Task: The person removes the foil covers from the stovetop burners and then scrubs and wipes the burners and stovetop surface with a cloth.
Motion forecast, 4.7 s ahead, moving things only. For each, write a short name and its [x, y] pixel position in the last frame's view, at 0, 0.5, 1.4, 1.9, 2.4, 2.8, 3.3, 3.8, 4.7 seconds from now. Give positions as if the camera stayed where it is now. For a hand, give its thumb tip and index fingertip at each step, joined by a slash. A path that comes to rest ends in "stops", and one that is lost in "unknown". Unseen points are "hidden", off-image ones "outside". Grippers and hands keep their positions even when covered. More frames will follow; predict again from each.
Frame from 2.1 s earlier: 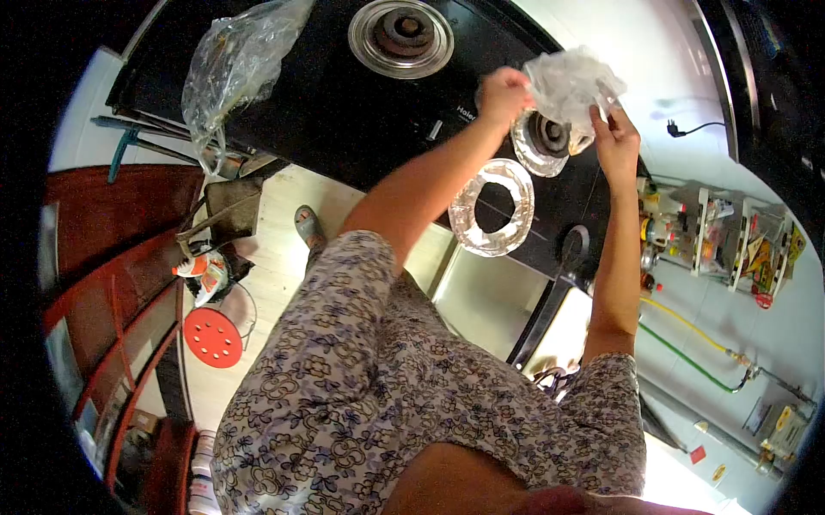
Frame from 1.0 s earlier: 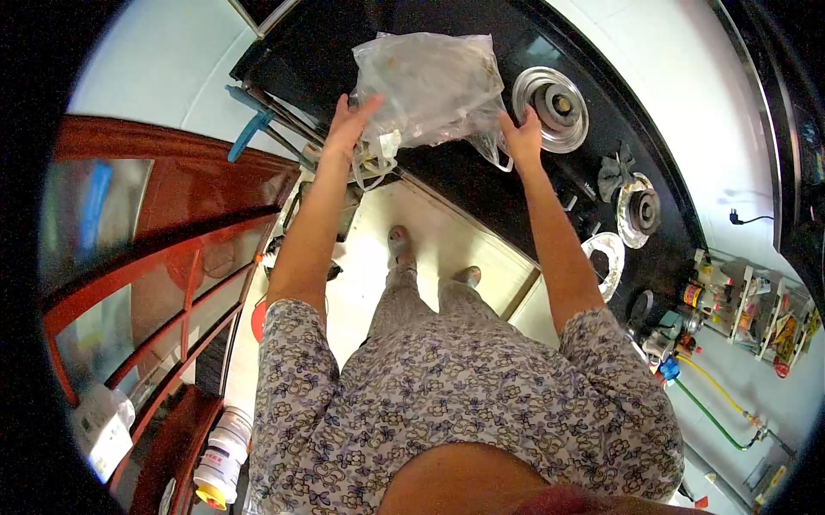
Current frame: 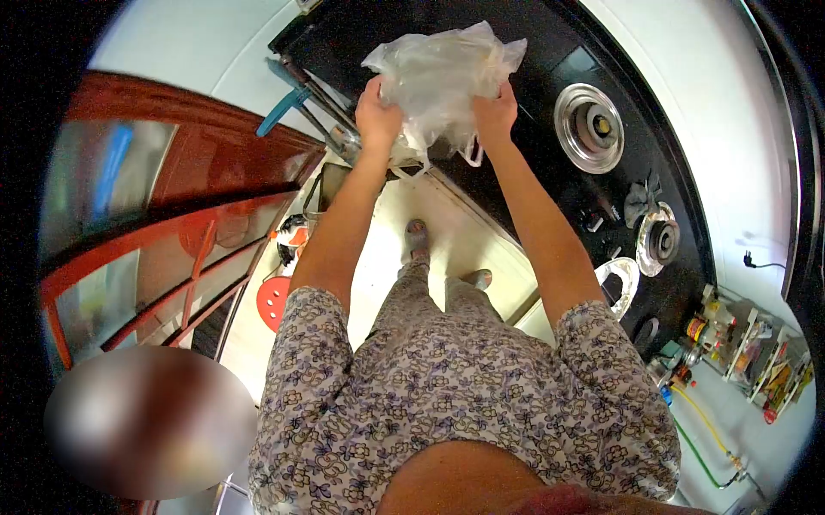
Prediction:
translucent white plastic bag: [442, 77] [390, 123] [269, 292] [315, 237] [321, 253] [321, 253] [321, 253] hidden hidden
clear plastic bag: [423, 135] [399, 195] [289, 301] [314, 252] [318, 261] [318, 261] hidden hidden hidden
silver foil burner cover: [619, 286] [619, 286] [619, 286] [619, 286] [619, 286] [619, 286] [608, 289] [592, 254] [550, 186]
dark gray cleaning cloth: [642, 198] [642, 198] [642, 198] [642, 198] [642, 198] [642, 198] [642, 198] [642, 198] [602, 186]
left hand: [389, 104]/[384, 79] [382, 148]/[379, 137] [274, 307]/[279, 306] [326, 259]/[324, 250] [298, 267]/[293, 263] [357, 279]/[361, 275] [578, 290]/[574, 286] [566, 252]/[567, 244] [577, 145]/[573, 129]
right hand: [470, 93]/[486, 77] [418, 167]/[414, 157] [426, 272]/[425, 265] [431, 286]/[432, 282] [435, 289]/[436, 284] [524, 311]/[526, 306] [598, 326]/[595, 325] [611, 294]/[606, 291] [639, 232]/[645, 223]

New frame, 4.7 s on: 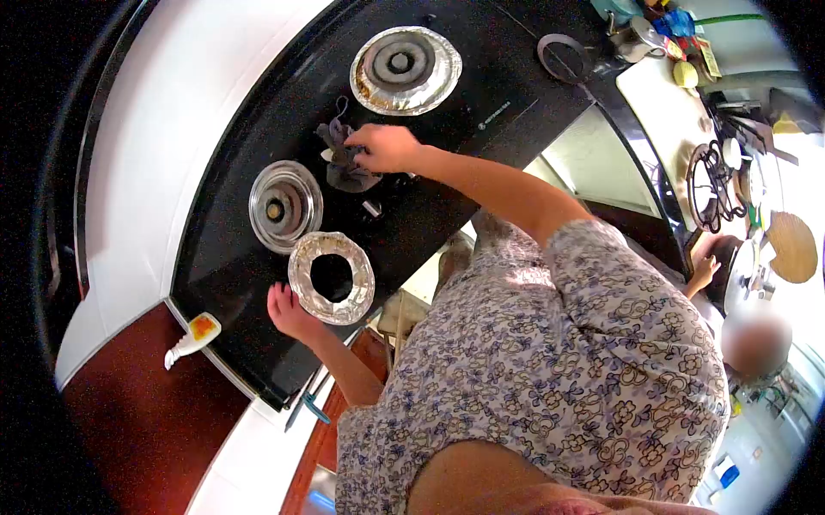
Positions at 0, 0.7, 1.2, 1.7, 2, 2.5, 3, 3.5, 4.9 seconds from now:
dark metal burner ring: [401, 64] [401, 64] [401, 64] [401, 64] [401, 64] [396, 63] [559, 55] stops
left hand: [280, 292]/[272, 287] [368, 110]/[368, 121] [379, 105]/[388, 102] [375, 103]/[373, 103] [378, 99]/[374, 100] [379, 100]/[378, 101] [381, 99]/[379, 99] [372, 96]/[370, 96] [357, 94]/[354, 89]
right hand: [360, 159]/[352, 143] [459, 68]/[456, 76] [443, 71]/[451, 65] [447, 67]/[453, 56] [449, 65]/[459, 58] [419, 44]/[426, 42] [574, 66]/[576, 70] [583, 71]/[592, 78] [432, 37]/[434, 31]

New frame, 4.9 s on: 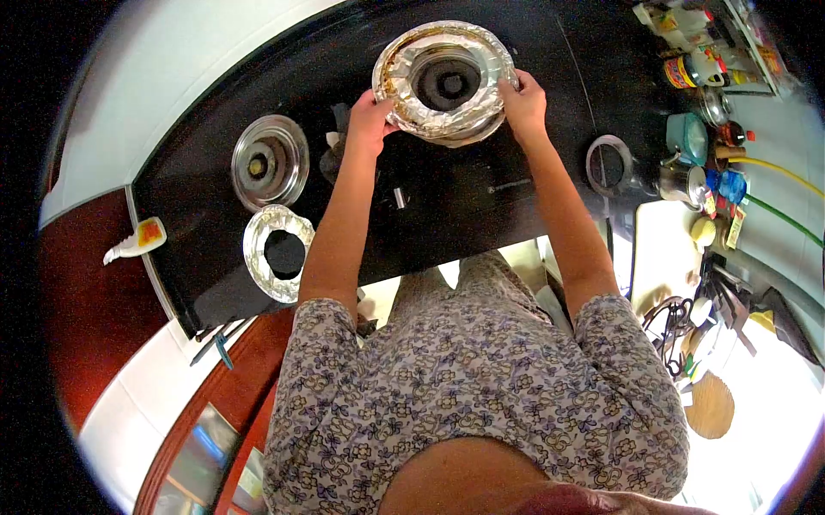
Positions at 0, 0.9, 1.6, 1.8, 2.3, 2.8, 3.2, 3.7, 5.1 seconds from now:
silver foil burner cover: [281, 252] [281, 252] [281, 252] [281, 252] [295, 244] [313, 385] [331, 379] [330, 368] [329, 356]
grease-stained foil burner cover: [445, 82] [257, 339] [299, 408] [324, 393] [324, 396] [329, 401] [324, 392] [325, 376] [329, 359]
left hand: [393, 98]/[393, 89] [294, 321]/[283, 301] [338, 394]/[329, 386] [349, 401]/[347, 394] [357, 399]/[350, 394] [359, 388]/[352, 385] [346, 384]/[344, 378] [350, 377]/[353, 371] [354, 365]/[351, 364]
right hand: [500, 81]/[506, 73] [339, 245]/[341, 232] [317, 357]/[317, 347] [337, 359]/[340, 352] [324, 241]/[328, 246] [323, 371]/[325, 366] [347, 350]/[351, 347] [350, 347]/[350, 337] [347, 343]/[350, 339]

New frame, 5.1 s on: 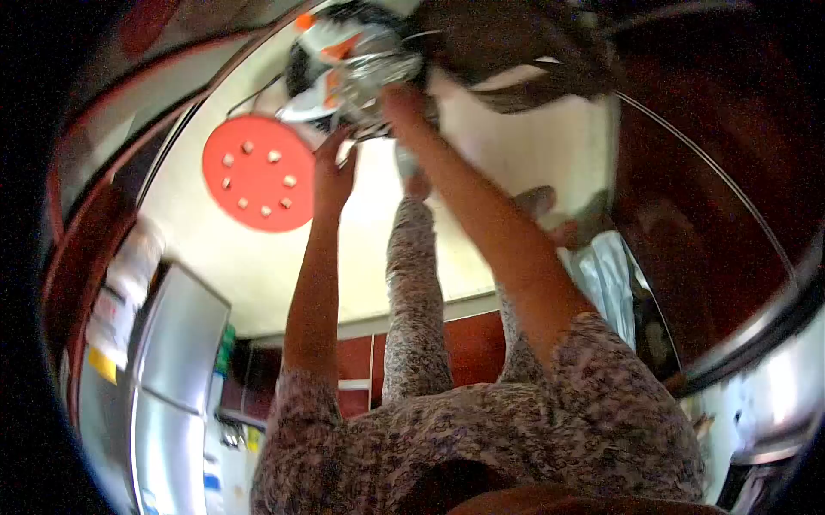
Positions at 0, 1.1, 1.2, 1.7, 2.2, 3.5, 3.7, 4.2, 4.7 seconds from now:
silver foil burner cover: [379, 84] [361, 81] stops
grease-stained foil burner cover: [379, 90] [360, 86] stops
dark gray cleaning cloth: [736, 288] [736, 288] [736, 288] [743, 284] [757, 312] [702, 366] [691, 366] [696, 316] [690, 321]
left hand: [354, 146]/[348, 133] [622, 283]/[616, 256] [647, 296]/[645, 265] [705, 371]/[707, 358] [753, 383]/[755, 356] [712, 399]/[716, 394] [722, 383]/[724, 377] [759, 335]/[760, 328] [763, 311]/[769, 302]
right hand: [374, 92]/[377, 91] [732, 363]/[735, 354] [737, 366]/[739, 360] [740, 326]/[750, 329] [754, 371]/[759, 369] [705, 416]/[713, 408] [700, 410]/[705, 401] [708, 348]/[709, 347] [700, 359]/[712, 358]

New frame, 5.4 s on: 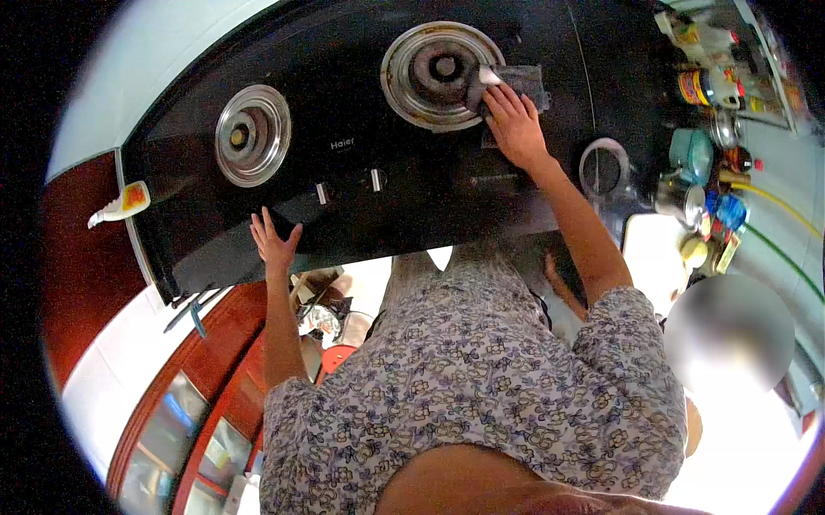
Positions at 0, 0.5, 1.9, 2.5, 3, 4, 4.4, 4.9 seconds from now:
dark gray cleaning cloth: [511, 90] [452, 16] [388, 1] [250, 39] [287, 33] [291, 106] [265, 82] [276, 97]
right hand: [493, 111]/[494, 87] [459, 38]/[438, 28] outside [256, 53]/[245, 38] [275, 46]/[279, 32] [298, 135]/[280, 116] [270, 106]/[255, 98] [272, 110]/[261, 102]

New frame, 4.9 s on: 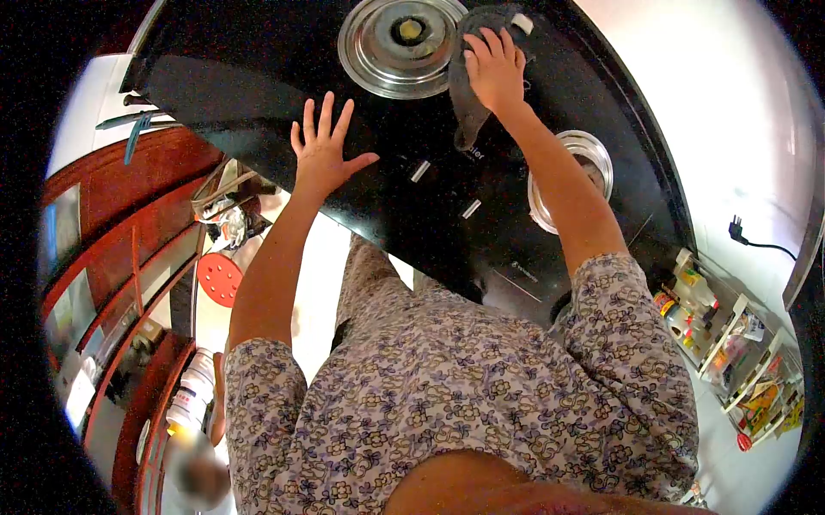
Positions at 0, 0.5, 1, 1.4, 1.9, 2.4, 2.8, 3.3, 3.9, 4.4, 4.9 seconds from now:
dark gray cleaning cloth: [487, 57] [479, 28] [478, 82] [485, 52] [488, 65] [489, 52] [486, 56] [460, 95] [338, 23] [319, 77] [352, 78]
right hand: [468, 57]/[470, 41] [485, 6]/outside [449, 85]/[454, 57] [492, 43]/[480, 24] [485, 65]/[475, 43] [479, 50]/[468, 25] [484, 56]/[471, 33] [448, 102]/[439, 81] [330, 22]/outside [325, 104]/[334, 78] [358, 72]/[358, 52]

